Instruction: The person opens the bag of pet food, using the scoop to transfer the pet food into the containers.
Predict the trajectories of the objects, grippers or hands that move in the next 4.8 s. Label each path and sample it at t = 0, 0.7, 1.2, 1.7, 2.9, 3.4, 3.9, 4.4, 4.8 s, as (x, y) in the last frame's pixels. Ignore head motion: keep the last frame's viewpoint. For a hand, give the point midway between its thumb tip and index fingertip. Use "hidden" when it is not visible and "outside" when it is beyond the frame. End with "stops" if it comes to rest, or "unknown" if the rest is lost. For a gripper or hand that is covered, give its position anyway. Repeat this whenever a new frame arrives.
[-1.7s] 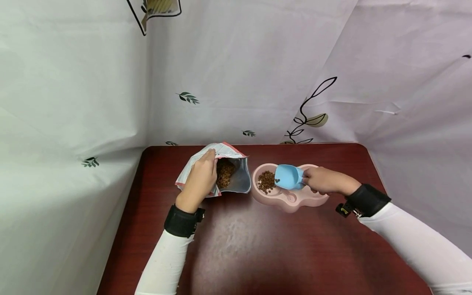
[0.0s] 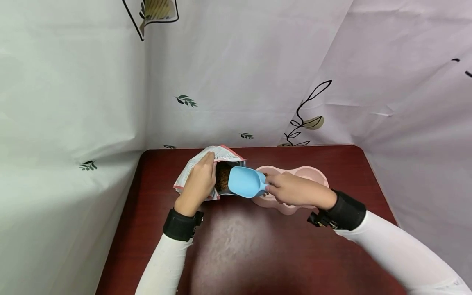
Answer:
light blue plastic scoop: (251, 184) (234, 180) (231, 181) (230, 181) (224, 180) (231, 179) (238, 181) (247, 183) (277, 187)
right hand: (269, 193) (249, 188) (243, 186) (243, 187) (230, 186) (241, 186) (253, 190) (268, 194) (300, 201)

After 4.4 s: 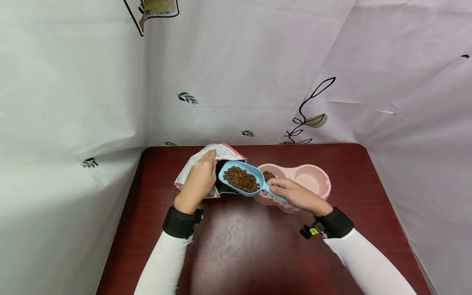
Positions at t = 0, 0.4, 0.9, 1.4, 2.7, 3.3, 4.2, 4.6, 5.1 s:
light blue plastic scoop: (248, 181) (279, 185) (307, 189) (327, 190) (334, 191) (335, 186) (333, 180) (330, 176) (341, 179)
right hand: (270, 193) (302, 200) (329, 206) (347, 206) (352, 199) (353, 195) (350, 193) (346, 193) (344, 196)

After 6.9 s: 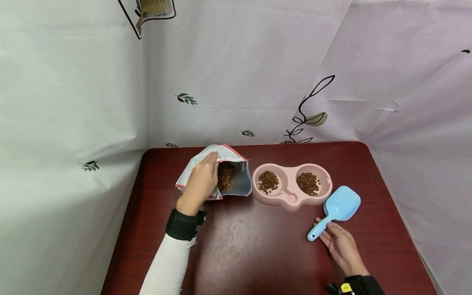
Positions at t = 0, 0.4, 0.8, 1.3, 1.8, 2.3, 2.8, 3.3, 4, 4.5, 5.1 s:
red and white pet food bag: (215, 172) (215, 172) (215, 172) (215, 172) (215, 183) (220, 190) (220, 189) (219, 188) (220, 188) (216, 193) (218, 194)
left hand: (218, 157) (218, 157) (218, 158) (214, 156) (212, 160) (219, 166) (217, 164) (205, 188) (196, 184) (185, 184) (187, 181)
right hand: (329, 221) (344, 228) (349, 225) (311, 196) (271, 178) (250, 185) (239, 184) (240, 179) (246, 172) (246, 179) (249, 179)

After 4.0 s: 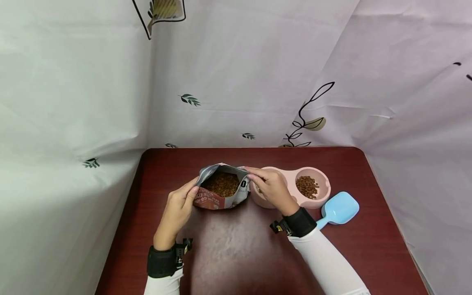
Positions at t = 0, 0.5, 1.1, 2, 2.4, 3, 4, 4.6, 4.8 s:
left hand: (198, 183) (188, 183) (189, 181) (203, 171) (208, 171) (207, 168) (197, 163) stops
right hand: (248, 173) (247, 180) (250, 179) (250, 176) (249, 173) (241, 167) (241, 158) stops

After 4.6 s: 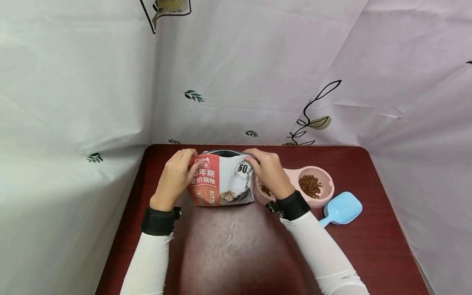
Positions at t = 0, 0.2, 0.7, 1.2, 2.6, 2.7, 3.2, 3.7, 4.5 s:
right hand: (245, 155) (244, 156) (245, 158) (246, 161) (238, 157) (237, 157) (238, 160) (240, 160) (231, 162)

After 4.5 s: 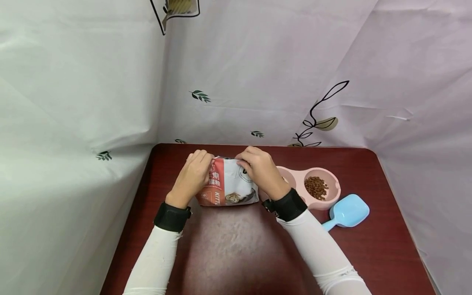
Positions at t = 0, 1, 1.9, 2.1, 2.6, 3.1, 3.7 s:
right hand: (236, 162) (231, 162) (224, 163) (224, 163) (224, 163) (220, 163) (219, 163)

